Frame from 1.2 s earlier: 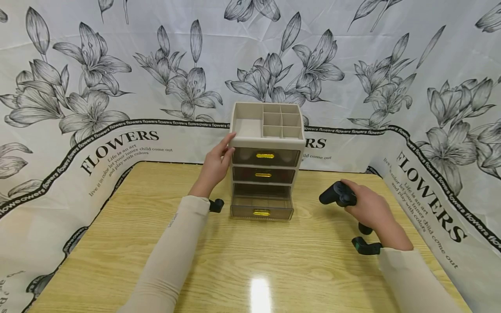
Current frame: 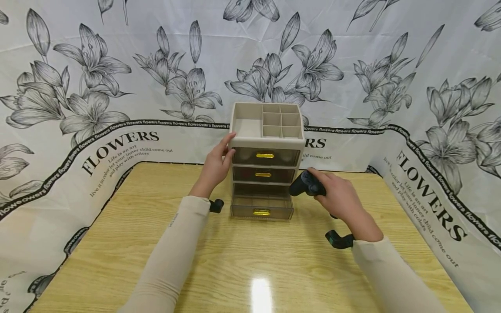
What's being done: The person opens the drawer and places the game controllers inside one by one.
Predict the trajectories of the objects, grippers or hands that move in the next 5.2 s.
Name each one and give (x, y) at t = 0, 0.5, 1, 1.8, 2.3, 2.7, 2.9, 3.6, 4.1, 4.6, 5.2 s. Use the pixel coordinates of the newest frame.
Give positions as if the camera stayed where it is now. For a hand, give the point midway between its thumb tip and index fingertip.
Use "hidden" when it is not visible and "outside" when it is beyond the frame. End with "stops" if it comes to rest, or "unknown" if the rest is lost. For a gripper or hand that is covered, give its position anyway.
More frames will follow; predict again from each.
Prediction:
black game controller: (318, 189) (301, 185) (288, 184) (272, 183) (263, 183) (260, 185) (259, 187) (260, 195) (260, 198) stops
right hand: (319, 182) (303, 179) (290, 179) (275, 178) (268, 178) (266, 180) (265, 181) (265, 190) (264, 194) stops

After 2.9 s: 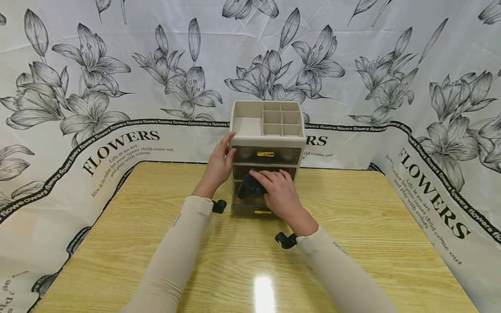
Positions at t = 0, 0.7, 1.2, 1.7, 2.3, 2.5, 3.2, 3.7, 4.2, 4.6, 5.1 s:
black game controller: (260, 186) (260, 194) (259, 198) (261, 199) (260, 198) (260, 199) (262, 199) (263, 199) (266, 201) (265, 203) (266, 198)
right hand: (266, 180) (266, 189) (265, 193) (265, 195) (263, 196) (263, 196) (263, 197) (262, 195) (263, 197) (264, 205) (264, 214)

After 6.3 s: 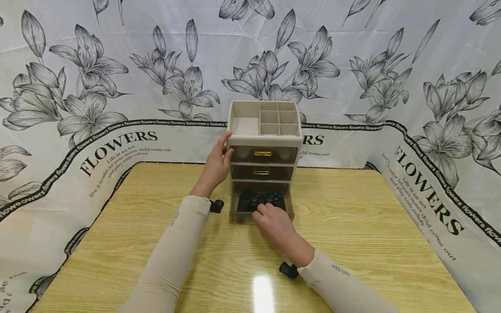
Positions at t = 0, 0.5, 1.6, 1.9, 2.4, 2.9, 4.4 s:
translucent drawer with gold handle: (261, 212) (262, 212) (261, 204) (261, 201) (260, 197) (261, 193) (261, 188)
right hand: (264, 216) (264, 214) (262, 206) (263, 203) (262, 198) (263, 193) (264, 188)

